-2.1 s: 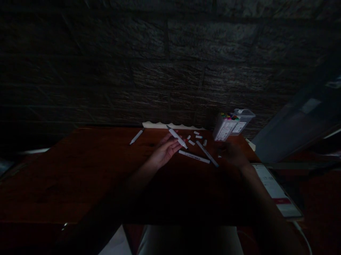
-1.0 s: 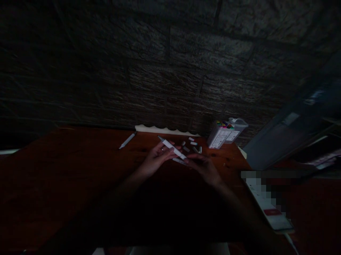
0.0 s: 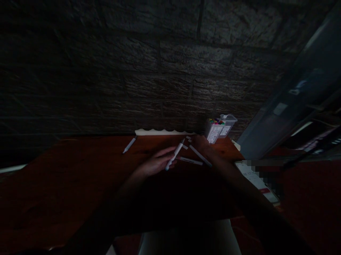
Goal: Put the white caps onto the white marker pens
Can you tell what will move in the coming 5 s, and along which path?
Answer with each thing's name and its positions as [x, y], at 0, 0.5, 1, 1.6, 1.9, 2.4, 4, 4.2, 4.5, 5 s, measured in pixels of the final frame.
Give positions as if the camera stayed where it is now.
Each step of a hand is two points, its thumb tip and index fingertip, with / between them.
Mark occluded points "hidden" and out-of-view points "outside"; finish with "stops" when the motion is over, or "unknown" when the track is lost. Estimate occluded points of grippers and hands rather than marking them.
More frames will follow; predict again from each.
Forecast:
white marker pen: [175, 155] [175, 159] [177, 159] [191, 166] [190, 165] [169, 159] hidden [193, 145] [249, 93] [229, 103]
white marker pen: [191, 161] [191, 161] [191, 161] [191, 161] [191, 161] hidden hidden [192, 144] [248, 87] [225, 101]
white marker pen: [200, 156] [200, 156] [200, 156] [200, 156] [200, 156] hidden hidden [195, 146] [251, 94] [231, 104]
white pen cap: [190, 140] [190, 144] [188, 148] [185, 152] [183, 154] [180, 157] hidden hidden hidden hidden
left hand: [174, 157]/[177, 148] [178, 156]/[180, 156] [179, 158]/[180, 159] [187, 166]/[189, 169] [186, 166]/[187, 167] [167, 145]/[172, 151] [158, 144]/[166, 146] [158, 144]/[165, 146] [160, 144]/[166, 148] [154, 142]/[162, 144]
right hand: [191, 142]/[191, 142] [194, 146]/[190, 141] [193, 147]/[189, 142] [195, 136]/[186, 150] [196, 134]/[188, 149] [183, 155]/[181, 157] unknown

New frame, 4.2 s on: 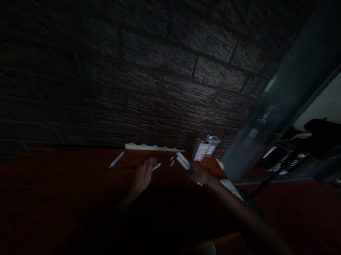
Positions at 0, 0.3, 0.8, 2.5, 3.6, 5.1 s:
white marker pen: [184, 162] [228, 122] [214, 127] hidden hidden hidden
white marker pen: [185, 160] [227, 120] [211, 126] hidden hidden hidden
white marker pen: [186, 163] [230, 122] [215, 128] hidden hidden hidden
white marker pen: [157, 166] [157, 166] [157, 166] [157, 166] [142, 163] [142, 164]
clear plastic marker box: [212, 145] [212, 145] [212, 145] [217, 150] [180, 174] [180, 174]
left hand: [151, 159]/[157, 162] [153, 159]/[158, 164] [148, 157]/[155, 160] [152, 169]/[154, 169] [145, 159]/[149, 154] [142, 155]/[145, 153]
right hand: [185, 166]/[185, 162] [216, 121]/[216, 124] [207, 125]/[207, 127] [220, 142]/[221, 136] [178, 157]/[176, 156] [181, 157]/[180, 156]

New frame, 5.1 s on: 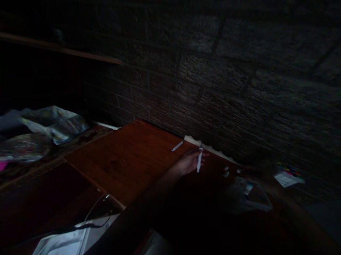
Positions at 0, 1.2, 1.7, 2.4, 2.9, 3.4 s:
white marker pen: [200, 159] [207, 167] [206, 163] [203, 155] [205, 151] [206, 149]
white pen cap: [239, 171] [219, 156] [213, 150] [199, 141] [194, 140] [193, 139]
white pen cap: hidden [226, 167] [226, 167] [225, 168] [234, 158] [224, 160]
left hand: [203, 151]/[205, 151] [213, 162]/[217, 160] [209, 157]/[213, 153] [200, 148]/[204, 145] [198, 146]/[199, 143] [197, 145]/[199, 142]
right hand: [242, 173]/[239, 169] [224, 156]/[218, 153] [228, 162]/[223, 155] [226, 169]/[225, 169] [236, 161]/[232, 156] [227, 164]/[226, 158]

